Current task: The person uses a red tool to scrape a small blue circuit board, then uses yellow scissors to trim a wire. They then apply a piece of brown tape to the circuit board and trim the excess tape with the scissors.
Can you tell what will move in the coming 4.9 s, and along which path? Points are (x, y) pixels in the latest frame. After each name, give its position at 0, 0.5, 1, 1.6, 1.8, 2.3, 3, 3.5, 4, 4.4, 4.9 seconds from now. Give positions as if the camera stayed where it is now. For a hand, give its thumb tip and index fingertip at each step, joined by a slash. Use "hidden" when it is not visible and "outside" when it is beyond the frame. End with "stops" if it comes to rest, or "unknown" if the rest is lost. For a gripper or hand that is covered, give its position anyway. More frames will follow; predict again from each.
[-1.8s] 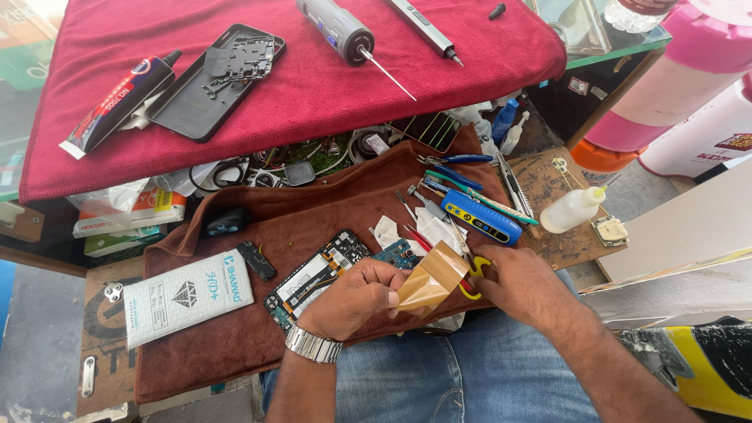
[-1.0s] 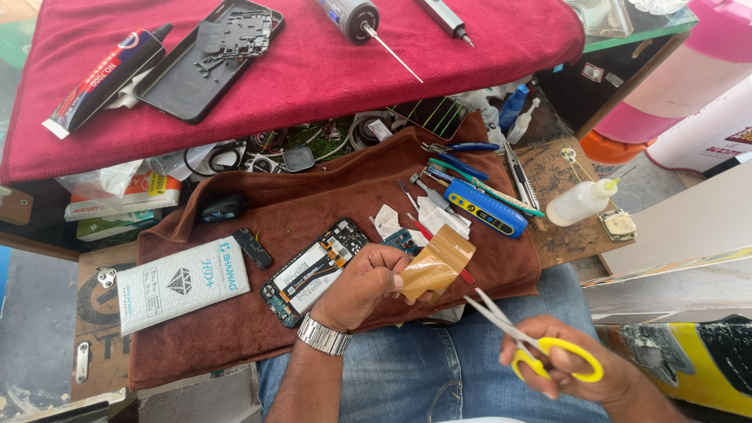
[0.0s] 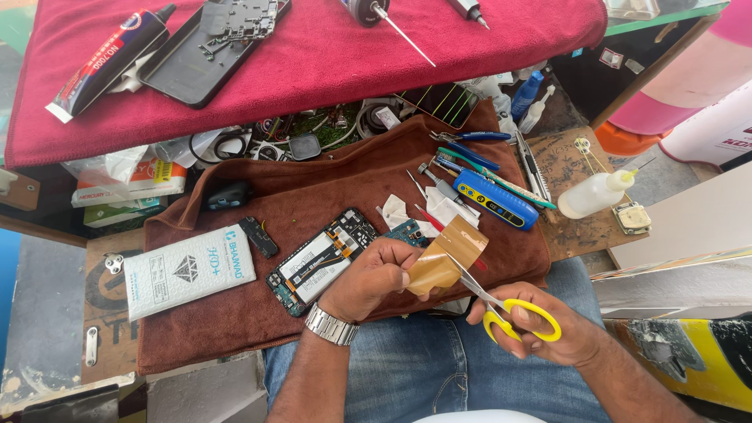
yellow-handled scissors: (498, 305) (493, 303) (488, 299) (477, 295) (478, 294) (475, 295) (505, 252) (498, 247) stops
brown tape roll: (463, 241) (464, 239) (464, 241) (463, 243) (462, 243) (465, 243) (471, 240) (459, 255) (461, 261) (462, 256) (528, 128)
piece of brown tape: hidden hidden hidden hidden hidden (426, 279) (438, 275) (421, 281) (426, 279) (423, 276) (353, 233)
left hand: (405, 278)/(417, 285) (407, 276)/(417, 285) (404, 282)/(425, 290) (403, 282)/(424, 293) (400, 284)/(423, 291) (398, 283)/(419, 289) (418, 281)/(438, 271) (410, 273)/(412, 275) (410, 271)/(409, 274) (404, 268)/(411, 272) (341, 239)/(345, 200)
right hand: (516, 305)/(476, 320) (508, 305)/(477, 320) (507, 298)/(472, 318) (493, 293)/(463, 312) (499, 290)/(463, 312) (492, 303)/(462, 310) (499, 269)/(507, 232) (476, 235)/(470, 218) (446, 244)/(456, 225) (466, 271)/(457, 222) (515, 170)/(550, 159)

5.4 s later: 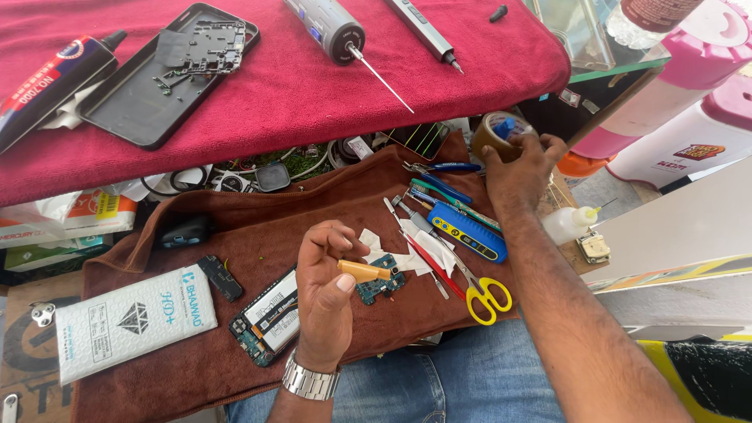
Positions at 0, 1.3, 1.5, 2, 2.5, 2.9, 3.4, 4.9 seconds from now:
brown tape roll: (503, 139) (517, 127) stops
piece of brown tape: (363, 271) (401, 260) (419, 271) (450, 303) (458, 294) (451, 305) (454, 302) (455, 314)
left hand: (347, 282)/(344, 243) (387, 271)/(365, 260) (404, 286)/(383, 272) (434, 306)/(413, 265) (412, 290)/(410, 261) (453, 306)/(448, 300) (446, 309)/(451, 305) (435, 318)/(454, 305)
right hand: (487, 152)/(515, 142) (440, 276)/(431, 270) (451, 295)/(443, 284) (446, 319)/(460, 304) (464, 302)/(463, 298) (471, 307)/(458, 301) (476, 294)/(470, 293) (481, 307)/(470, 302)

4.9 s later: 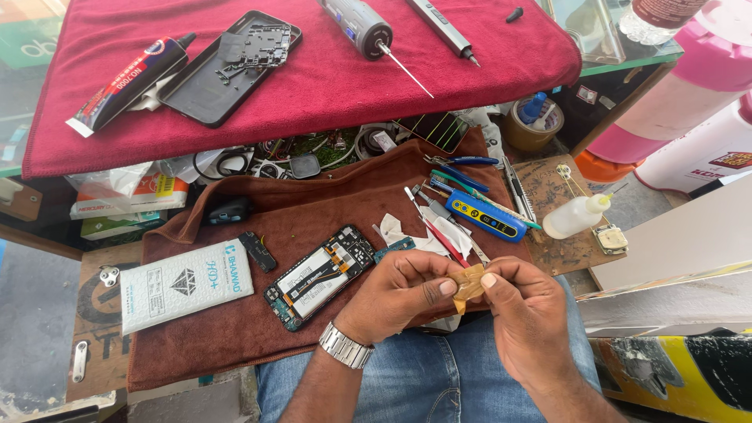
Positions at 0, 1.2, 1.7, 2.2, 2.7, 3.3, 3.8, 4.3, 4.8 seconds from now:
piece of brown tape: (469, 284) (477, 270) (468, 273) (462, 255) (460, 258) (480, 256) (521, 258) (495, 295) (546, 326)
small blue circuit board: (395, 248) (395, 248) (395, 248) (395, 248) (395, 248) (395, 248) (395, 248) (400, 263) (457, 284)
left hand: (450, 284)/(468, 275) (462, 270)/(474, 258) (458, 280)/(474, 260) (449, 260)/(459, 248) (455, 275)/(460, 248) (475, 281)/(477, 245) (351, 244)/(331, 212) (405, 262)/(399, 249) (458, 286)/(467, 248)
right hand: (494, 279)/(484, 276) (487, 267)/(487, 262) (482, 269)/(487, 266) (467, 283)/(461, 273) (479, 278)/(469, 283) (495, 265)/(479, 253) (532, 256)/(523, 251) (508, 293)/(500, 288) (573, 309)/(547, 312)

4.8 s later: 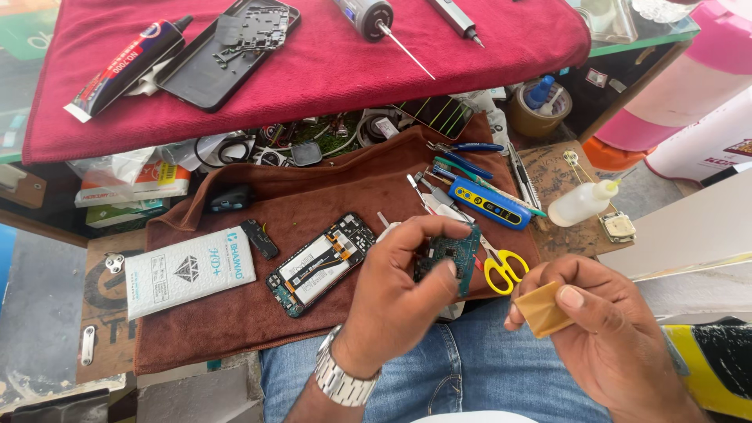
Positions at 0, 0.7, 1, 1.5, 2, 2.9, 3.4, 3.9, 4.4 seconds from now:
piece of brown tape: (544, 309) (523, 307) (516, 301) (505, 274) (498, 269) (506, 274) (500, 273) (493, 267) (498, 263)
small blue circuit board: (450, 258) (489, 284) (486, 288) (479, 276) (486, 281) (493, 278) (497, 278) (494, 266) (504, 273)
left hand: (455, 268)/(465, 229) (480, 304)/(494, 233) (466, 300)/(496, 253) (472, 280)/(480, 234) (463, 284)/(465, 218) (473, 265)/(487, 253) (476, 265)/(477, 233) (481, 261)/(469, 244) (487, 264)/(499, 241)
right hand: (572, 292)/(546, 295) (543, 294)/(526, 295) (536, 291)/(520, 294) (539, 283)/(516, 270) (527, 276)/(508, 267) (532, 279)/(514, 270) (522, 277)/(509, 275) (506, 275)/(502, 270) (522, 263)/(516, 270)

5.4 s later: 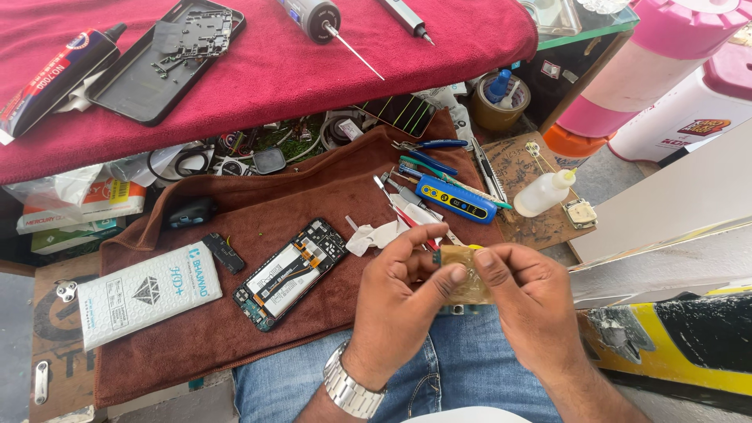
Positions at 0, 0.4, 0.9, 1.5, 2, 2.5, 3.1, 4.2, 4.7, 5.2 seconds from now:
yellow-handled scissors: (472, 247) (473, 255) (474, 263) (474, 271) (494, 234) (498, 243) (516, 241) (492, 267) (506, 277) (532, 328)
piece of brown tape: (464, 274) (445, 266) (444, 274) (426, 256) (425, 264) (442, 292) (443, 278) (437, 289) (414, 270) (410, 266)
small blue circuit board: (459, 280) (444, 275) (444, 283) (437, 259) (433, 262) (452, 278) (460, 273) (454, 305) (429, 266) (424, 260)
left hand: (461, 268)/(451, 229) (432, 247)/(433, 241) (446, 268)/(438, 253) (428, 263)/(429, 229) (420, 247)/(427, 236) (432, 274)/(443, 263) (449, 271)/(436, 235) (466, 297)/(470, 285) (419, 252)/(425, 237) (410, 250)/(416, 226)
right hand: (475, 265)/(468, 263) (469, 274)/(460, 260) (470, 272)/(460, 261) (466, 281)/(469, 246) (492, 250)/(482, 228) (483, 274)/(487, 227) (499, 270)/(507, 224) (486, 302)/(482, 251) (499, 310)/(501, 258) (544, 345)/(509, 323)

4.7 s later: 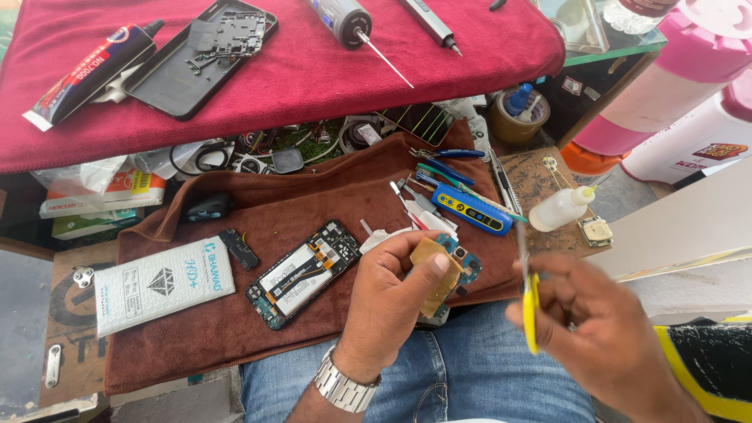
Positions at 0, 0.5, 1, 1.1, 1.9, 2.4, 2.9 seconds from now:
yellow-handled scissors: (528, 288) (551, 340) (546, 335) (532, 298) (542, 238) (488, 228) (442, 308)
piece of brown tape: (435, 275) (430, 270) (434, 267) (424, 266) (443, 284) (412, 264) (388, 280)
small blue circuit board: (450, 271) (444, 265) (448, 262) (433, 255) (454, 277) (410, 260) (394, 277)
left hand: (441, 257)/(447, 243) (432, 255)/(437, 232) (440, 264)/(423, 205) (431, 262)/(415, 203) (445, 280)/(442, 226) (414, 260)/(424, 231) (385, 267)/(394, 260)
right hand: (517, 321)/(521, 269) (561, 358)/(525, 335) (570, 340)/(515, 322) (524, 327)/(514, 284) (523, 263)/(518, 226) (473, 239)/(474, 220) (450, 329)/(439, 289)

